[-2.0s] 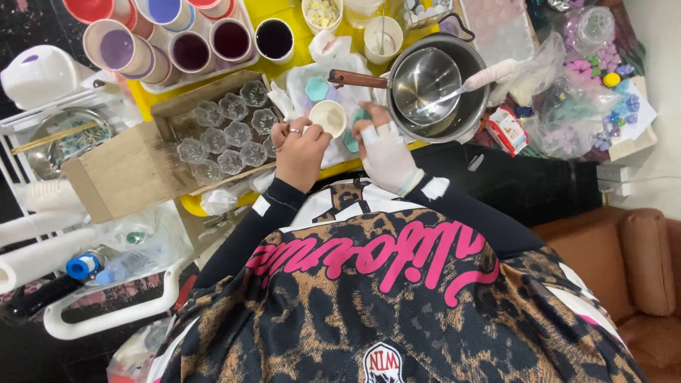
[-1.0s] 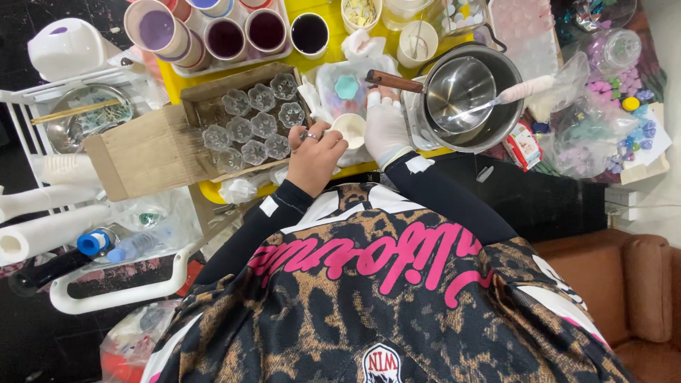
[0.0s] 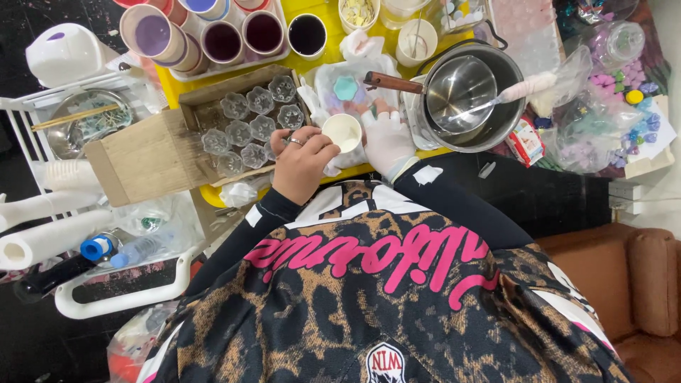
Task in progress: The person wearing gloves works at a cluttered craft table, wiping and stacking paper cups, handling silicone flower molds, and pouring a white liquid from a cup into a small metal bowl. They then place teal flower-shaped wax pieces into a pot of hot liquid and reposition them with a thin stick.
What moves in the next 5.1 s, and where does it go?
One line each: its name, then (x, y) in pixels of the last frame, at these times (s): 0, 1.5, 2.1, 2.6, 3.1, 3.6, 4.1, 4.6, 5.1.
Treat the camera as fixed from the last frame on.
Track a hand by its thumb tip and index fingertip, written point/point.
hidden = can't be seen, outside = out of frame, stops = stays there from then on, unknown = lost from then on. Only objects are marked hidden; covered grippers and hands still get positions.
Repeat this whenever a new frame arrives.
white paper cup: (342, 133) (281, 117) (257, 126) (259, 126) (254, 126) (237, 130) (232, 135) (240, 137) (261, 146)
teal flower-shaped wax mold: (345, 87) (345, 87) (345, 87) (345, 87) (315, 108) (276, 135) (259, 144) (245, 154) (245, 154)
teal flower-shaped wax mold: hidden (350, 117) (306, 111) (273, 108) (258, 119) stops
left hand: (325, 156)/(335, 153) (286, 146)/(279, 145) (264, 151)/(256, 149) (266, 151)/(258, 148) (261, 151)/(252, 148) (249, 154)/(241, 153) (243, 159)/(236, 157) (247, 158)/(238, 157) (251, 156)/(250, 160)
right hand: (367, 136)/(358, 107) (361, 153)/(351, 123) (305, 144)/(290, 111) (300, 145)/(289, 106) (349, 93)/(346, 63) (306, 137)/(289, 113) (294, 150)/(273, 136) (328, 111)/(331, 99) (327, 105)/(334, 90)

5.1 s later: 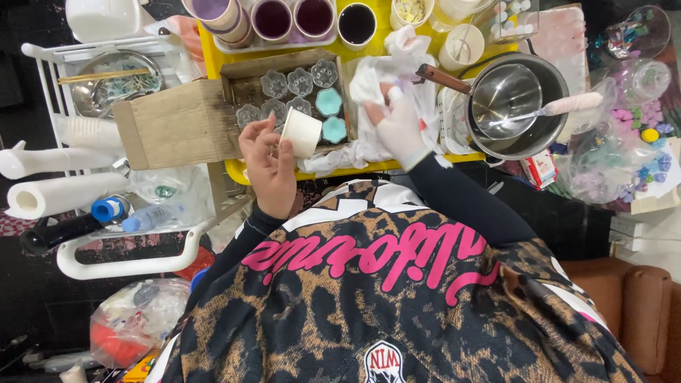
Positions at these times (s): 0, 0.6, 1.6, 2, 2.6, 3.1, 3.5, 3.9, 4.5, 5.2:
white paper cup: (300, 133) (337, 122) (330, 133) (346, 144) (346, 140) (336, 137) (351, 159) (342, 145) (270, 127) (253, 127)
crumpled white tissue: (368, 85) (356, 120) (381, 123) (370, 134) (372, 178) (393, 149) (372, 152) (373, 190) (406, 160) (364, 119)
left hand: (289, 141)/(286, 145) (341, 136)/(344, 132) (318, 147)/(317, 146) (356, 167)/(330, 111) (347, 141)/(333, 116) (350, 169)/(341, 141) (339, 126)/(359, 144) (337, 135)/(339, 122) (259, 154)/(224, 104) (274, 143)/(241, 129)
right hand: (365, 103)/(373, 89) (360, 140)/(355, 115) (384, 138)/(372, 146) (382, 144)/(372, 129) (357, 172)/(339, 161) (402, 161)/(369, 135) (383, 173)/(352, 160) (365, 175)/(347, 160) (417, 158)/(403, 143) (371, 139)/(363, 109)

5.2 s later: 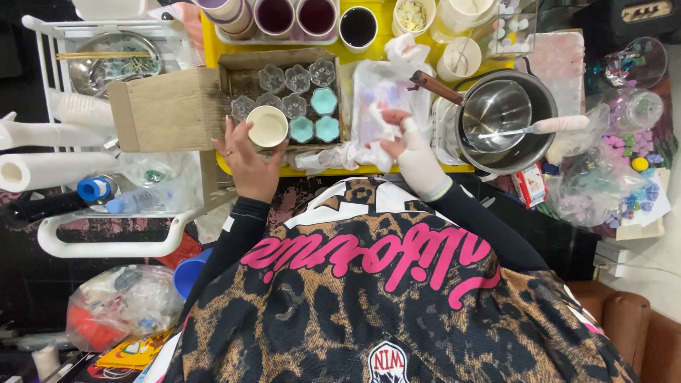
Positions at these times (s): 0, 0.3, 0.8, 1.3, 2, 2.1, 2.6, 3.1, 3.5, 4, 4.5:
white paper cup: (266, 127) (288, 122) stops
crumpled white tissue: (379, 128) (363, 88) (351, 92) (349, 101) hidden hidden hidden hidden hidden hidden hidden
small steel pan with wooden handle: (496, 115) (496, 115) (496, 115) (496, 115) (499, 122) (499, 124) (524, 115) (511, 102) (431, 83) (393, 84) (390, 89)
stirrer with pink wrapped handle: (535, 127) (535, 127) (535, 127) (535, 127) (525, 133) (525, 133) (551, 120) (546, 114) (495, 113) (401, 125) (404, 115)
left hand: (284, 143)/(253, 127) (276, 144)/(229, 124) (266, 141)/(221, 125) (304, 125)/(293, 105) (439, 110)/(453, 90) (443, 110)/(440, 101) (451, 114)/(453, 99) (427, 116)/(429, 102) (359, 99)/(357, 88) (342, 78)/(339, 70) (343, 80)/(342, 71)
right hand: (383, 148)/(378, 118) (363, 104)/(374, 80) (349, 105)/(354, 94) (394, 135)/(393, 133) (562, 128)/(569, 111) (563, 128)/(565, 113) (610, 118)/(600, 105) (607, 114)/(598, 100) (532, 128)/(544, 122) (393, 141)/(409, 133) (400, 122)/(414, 117)

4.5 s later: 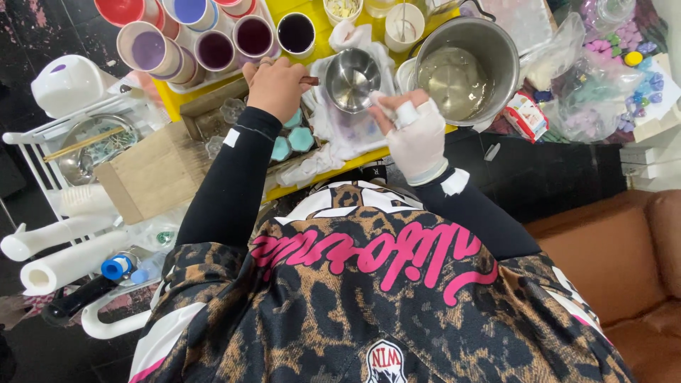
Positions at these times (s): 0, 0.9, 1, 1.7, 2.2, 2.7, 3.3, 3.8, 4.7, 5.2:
stirrer with pink wrapped handle: (372, 101) (356, 55) (354, 55) (364, 41) (366, 33) hidden hidden hidden hidden hidden
cardboard box with flap lid: (194, 154) (194, 154) (194, 154) (194, 154) (194, 154) (194, 154) (194, 154) (194, 154) (270, 111) (284, 108)
left hand: (306, 86)/(302, 79) (330, 135)/(327, 120) (330, 140)/(329, 126) (332, 147)/(330, 137) (330, 149)/(330, 143) (324, 153)/(326, 148) (239, 179)/(230, 174) (185, 181)/(162, 186) (246, 151)/(247, 148) (240, 143)/(237, 149)
right hand: (370, 111)/(381, 102) (363, 44)/(348, 34) (359, 54)/(344, 35) (370, 36)/(357, 18) (383, 18)/(363, 11) (398, 2)/outside (331, 108)/(323, 112) (302, 177)/(291, 184) (300, 174)/(296, 124) (317, 164)/(332, 110)

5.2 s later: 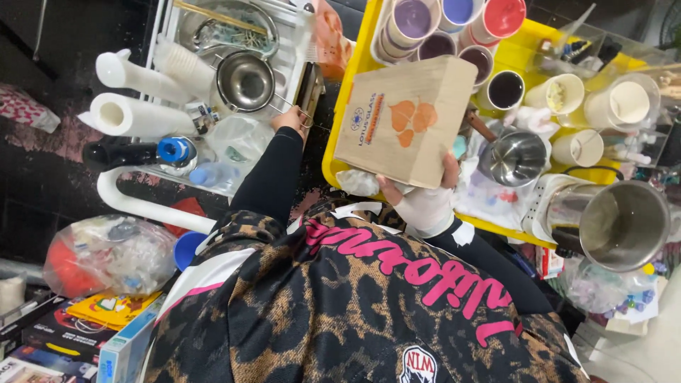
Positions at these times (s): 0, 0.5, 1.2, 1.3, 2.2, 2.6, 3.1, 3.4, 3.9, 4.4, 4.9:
cardboard box with flap lid: (406, 122) (405, 114) (401, 107) (399, 105) (379, 97) (338, 95) (342, 104) (342, 100) (345, 90) stops
steel melting bowl with wire handle: (246, 82) (254, 70) (225, 42) (224, 33) (225, 29) (202, 25) (111, 34) (170, 27) (367, 22) (627, 169) (581, 190)
left hand: (298, 106)/(290, 108) (290, 108)/(280, 103) (273, 103)/(260, 98) (266, 104)/(252, 95) (252, 117)/(238, 93) (221, 127)/(207, 98) (174, 138)/(146, 116) (213, 134)/(189, 112) (299, 153)/(293, 115) (455, 205)/(472, 183) (458, 179)/(462, 176)
right hand: (384, 180)/(446, 154) (385, 176)/(441, 146) (389, 170)/(436, 132) (388, 169)/(434, 133) (368, 156)/(385, 121) (296, 134)/(274, 95) (278, 141)/(263, 113) (283, 139)/(272, 104) (396, 198)/(392, 173) (544, 279)/(546, 291) (548, 276)/(543, 284)

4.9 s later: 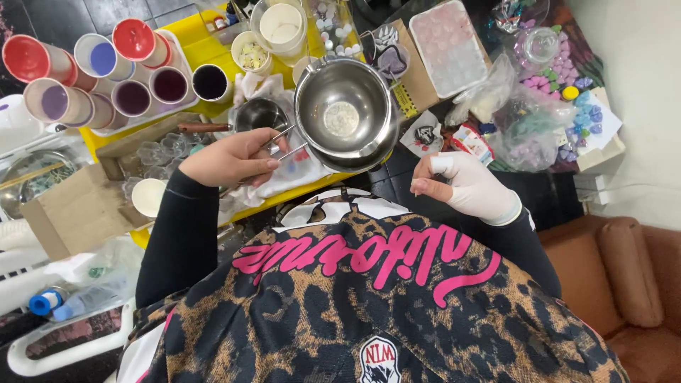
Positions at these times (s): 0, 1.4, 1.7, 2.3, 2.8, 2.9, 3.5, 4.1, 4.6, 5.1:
steel melting bowl with wire handle: (343, 109) (309, 119) (303, 119) (304, 123) (314, 126) stops
white paper cup: (281, 24) (272, 23) (276, 23) (283, 25) (287, 21) (284, 19) (264, 7) (231, 96) (244, 110) (369, 103)
clear plastic cup: (282, 37) (282, 37) (282, 37) (235, 33) (234, 23) (229, 22) (165, 9) (88, 85) (169, 129) (242, 107)
left hand: (279, 164)/(286, 157) (279, 157)/(276, 150) (275, 163)/(283, 150) (275, 167)/(285, 126) (259, 138)/(258, 110) (254, 131)/(255, 108) (251, 105)/(235, 72) (289, 132)/(247, 76) (296, 152)/(254, 96) (311, 147)/(275, 86)
right hand: (416, 185)/(423, 192) (296, 58)/(290, 28) (302, 56)/(297, 34) (305, 50)/(301, 37) (316, 39)/(309, 36) (316, 38)/(308, 36) (308, 32)/(301, 24) (302, 122)/(278, 116) (298, 149)/(302, 132) (401, 117)/(411, 121)

